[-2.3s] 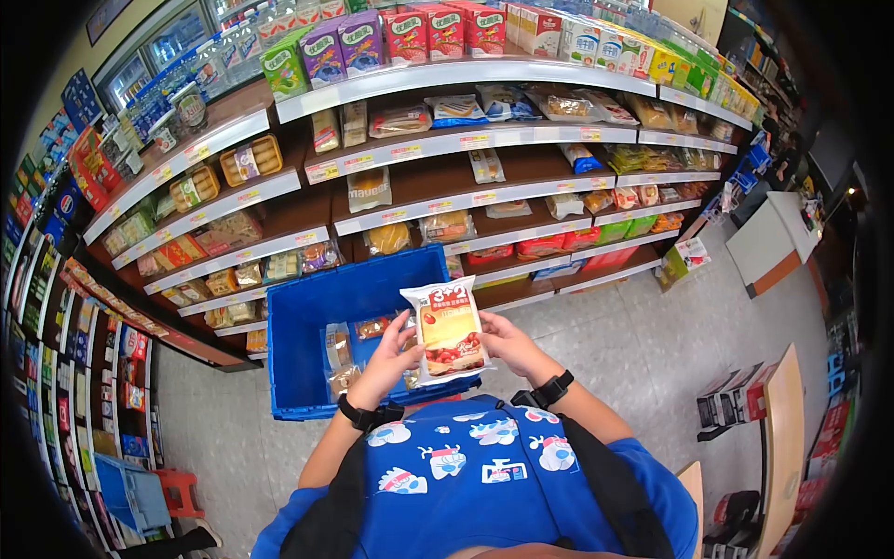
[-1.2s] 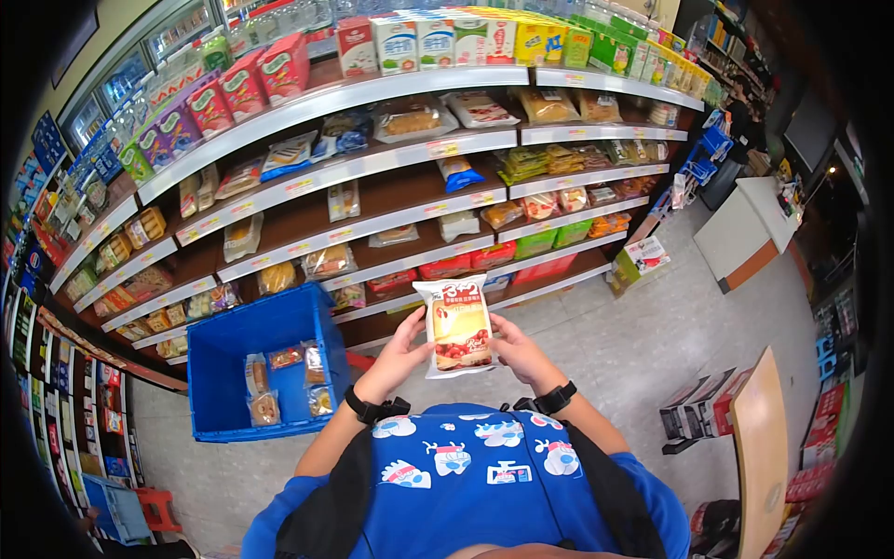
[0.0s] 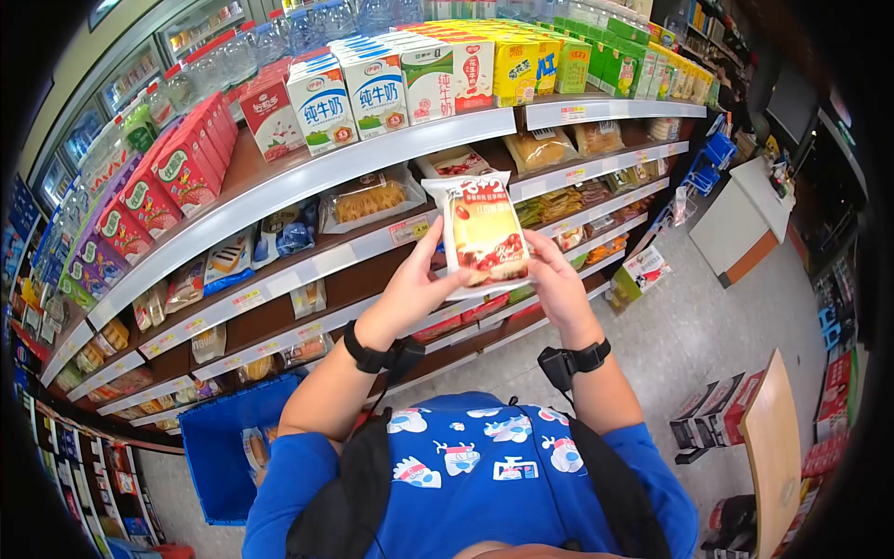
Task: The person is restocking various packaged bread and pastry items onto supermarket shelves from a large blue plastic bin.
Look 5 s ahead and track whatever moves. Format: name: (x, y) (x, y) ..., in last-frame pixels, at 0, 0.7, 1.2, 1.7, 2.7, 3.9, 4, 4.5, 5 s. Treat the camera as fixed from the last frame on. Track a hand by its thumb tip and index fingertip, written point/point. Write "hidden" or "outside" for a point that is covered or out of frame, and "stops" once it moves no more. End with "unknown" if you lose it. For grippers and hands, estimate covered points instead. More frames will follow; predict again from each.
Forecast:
white and red 3+2 cake packet: (483, 235) (478, 157) (478, 161) (481, 159) (452, 167) stops
left hand: (471, 277)/(441, 219) (461, 153)/(449, 139) (468, 152)/(457, 145) (473, 165)/(457, 146) (367, 412)/(369, 393) (314, 534)/(308, 517) (294, 539)/(289, 523) (265, 542)/(261, 527) (248, 529)/(245, 515)
right hand: (530, 258)/(523, 231) (495, 159)/(486, 139) (491, 162)/(481, 150) (529, 186)/(523, 153) (497, 350)/(490, 342) unknown

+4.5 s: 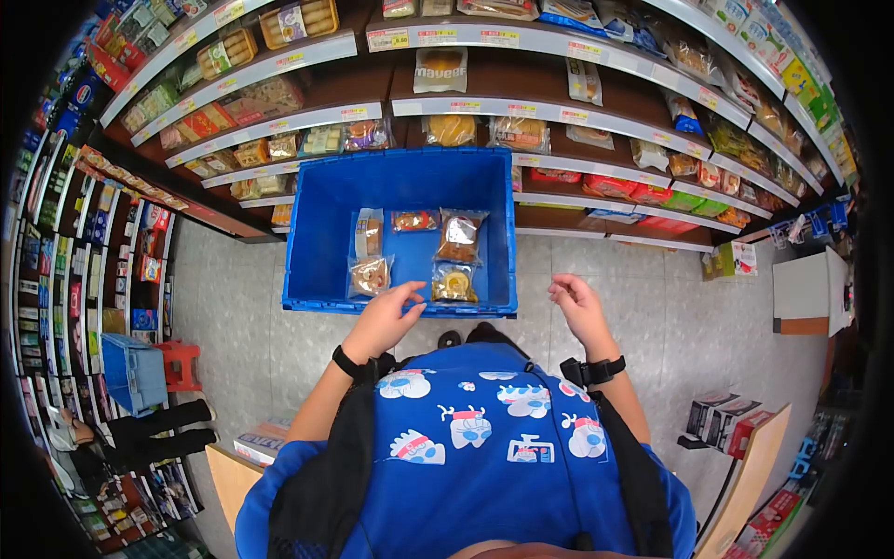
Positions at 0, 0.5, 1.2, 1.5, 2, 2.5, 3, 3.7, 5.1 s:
brown bread in clear bag with round white label: (460, 235) (460, 235) (448, 222) (457, 233) (459, 236) (453, 237) (419, 224) (481, 213) (701, 241)
left hand: (420, 305)/(421, 283) (402, 282)/(404, 262) (419, 231)/(416, 225) (425, 237)/(419, 231) (440, 231)/(434, 229) (436, 236)/(435, 240) (395, 220)/(399, 209) (457, 227)/(457, 194) (712, 252)/(703, 223)
right hand: (555, 286)/(552, 275) (528, 243)/(523, 229) (448, 210)/(460, 208) (455, 229)/(475, 226) (447, 219)/(469, 228) (443, 219)/(458, 225) (422, 229)/(432, 215) (498, 232)/(509, 212) unknown

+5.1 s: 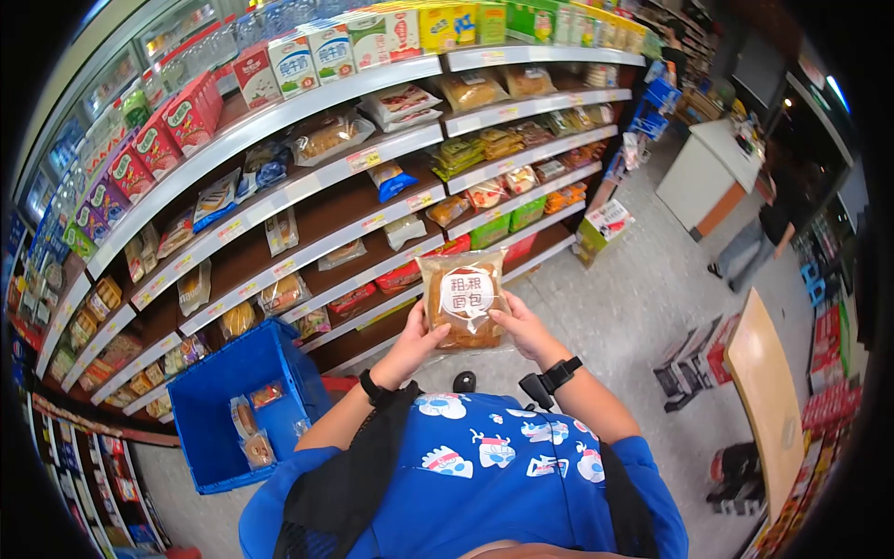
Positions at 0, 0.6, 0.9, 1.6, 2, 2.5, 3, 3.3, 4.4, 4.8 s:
brown bread in clear bag with round white label: (464, 299) (542, 213) (589, 183) (626, 144) (601, 89) (588, 72) (572, 76) (575, 74) stops
left hand: (446, 325)/(433, 293) (532, 229)/(519, 202) (584, 201)/(568, 179) (624, 158)/(607, 139) (606, 105)/(583, 81) (598, 82)/(572, 60) (575, 82)/(553, 68) (577, 80)/(562, 62) (566, 196)/(564, 195) (575, 219)/(570, 216)

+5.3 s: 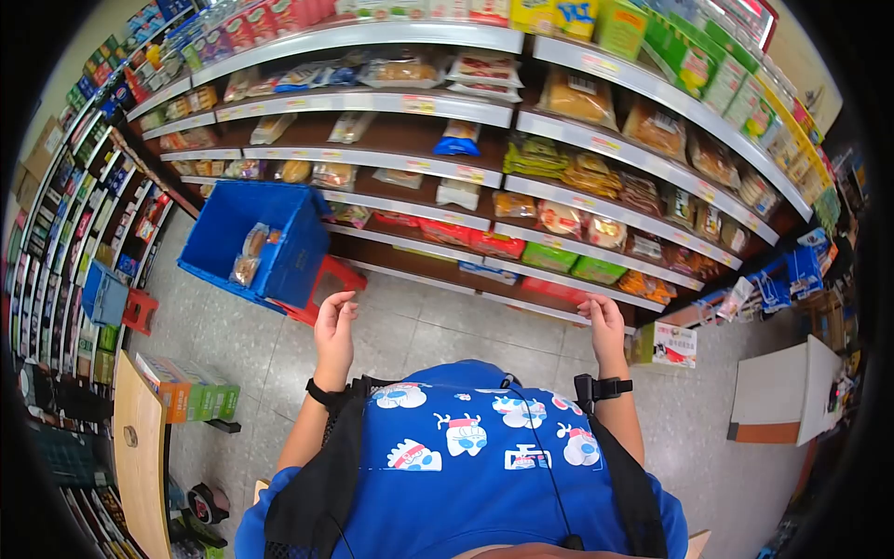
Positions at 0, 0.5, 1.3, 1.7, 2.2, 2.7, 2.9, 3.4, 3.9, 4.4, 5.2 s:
yellow swirl cake in clear wrapper: hidden hidden (277, 284) (277, 284) (277, 284) (277, 284) (277, 284) (277, 284) (277, 282) (286, 293) (225, 230)
left hand: (349, 305)/(352, 294) (297, 267)/(303, 260) (276, 239)/(280, 235) (215, 252)/(220, 249) (209, 256)/(214, 253) (215, 246)/(221, 243) (221, 246)/(228, 244) (241, 254)/(245, 255) (260, 263)/(263, 269) (273, 284)/(276, 289) (208, 221)/(214, 221)
right hand: (593, 303)/(587, 297) (512, 284)/(507, 281) (439, 216)/(436, 213) (365, 251)/(367, 247) (349, 273)/(351, 270) (312, 267)/(316, 266) (265, 234)/(270, 232) (253, 238)/(262, 242) (279, 271)/(288, 280) (283, 281)/(294, 286) (226, 228)/(237, 224)

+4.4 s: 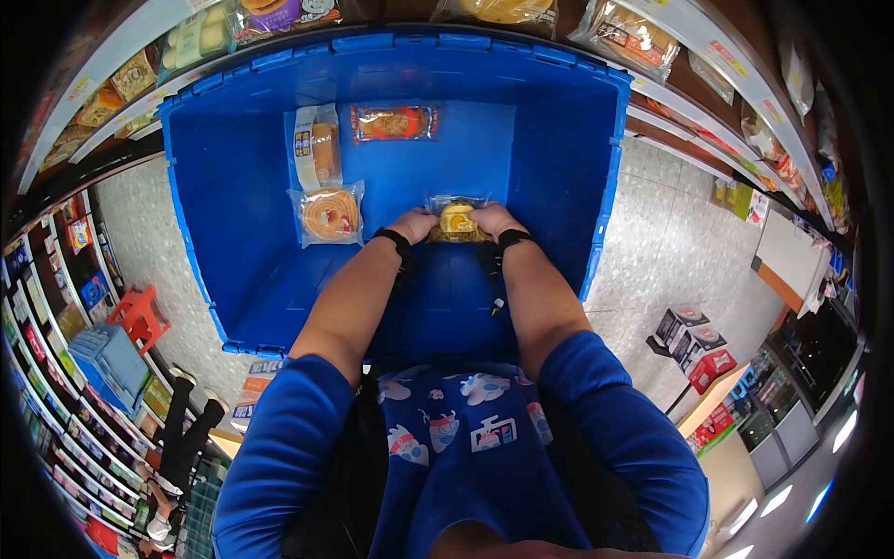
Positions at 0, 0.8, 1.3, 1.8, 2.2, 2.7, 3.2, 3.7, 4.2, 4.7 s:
yellow swirl cake in clear wrapper: (458, 219) (461, 281) (552, 358) (708, 374) (737, 373) (772, 314) (799, 296) (812, 290) (839, 237) (839, 219)
left hand: (433, 217)/(426, 214) (416, 313)/(404, 278) (507, 402)/(503, 349) (695, 406)/(704, 371) (729, 403)/(742, 368) (768, 342)/(777, 299) (786, 324)/(805, 285) (803, 311)/(817, 283) (832, 255)/(841, 230) (842, 227)/(849, 210)
right hand: (469, 215)/(478, 210) (504, 298)/(500, 252) (602, 374)/(602, 328) (723, 380)/(727, 350) (747, 376)/(754, 351) (777, 328)/(779, 301) (797, 310)/(799, 293) (808, 304)/(811, 288) (835, 251)/(836, 236) (840, 221)/(839, 208)

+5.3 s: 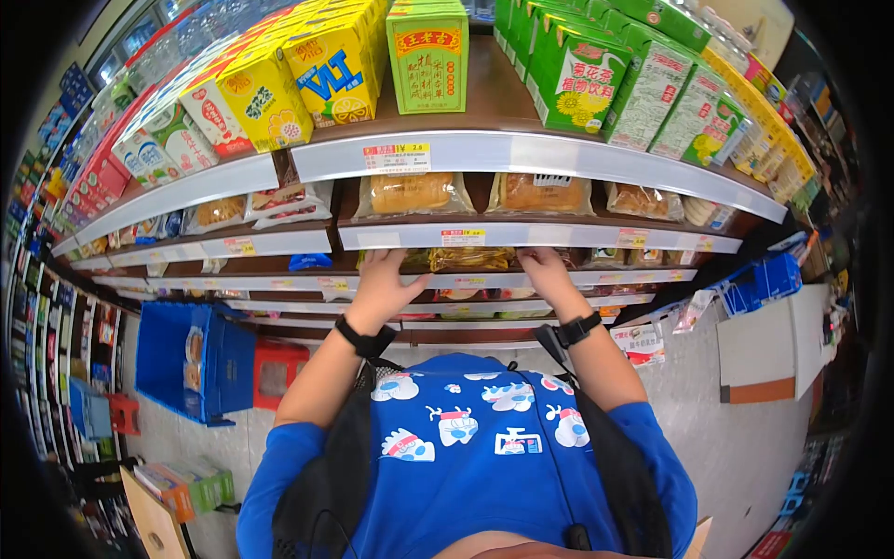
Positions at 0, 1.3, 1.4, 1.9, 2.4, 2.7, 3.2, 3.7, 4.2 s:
left hand: (426, 278)/(416, 247) (300, 357)/(306, 343) (295, 359)/(302, 346) (291, 389)/(298, 375) (264, 441)/(267, 428) (234, 438)/(237, 426) (170, 420)/(173, 411) (164, 429)/(166, 420) (155, 435)/(156, 426)
right hand: (520, 256)/(518, 245) (447, 348)/(438, 342) (442, 361)/(433, 354) (438, 419)/(432, 410) unknown

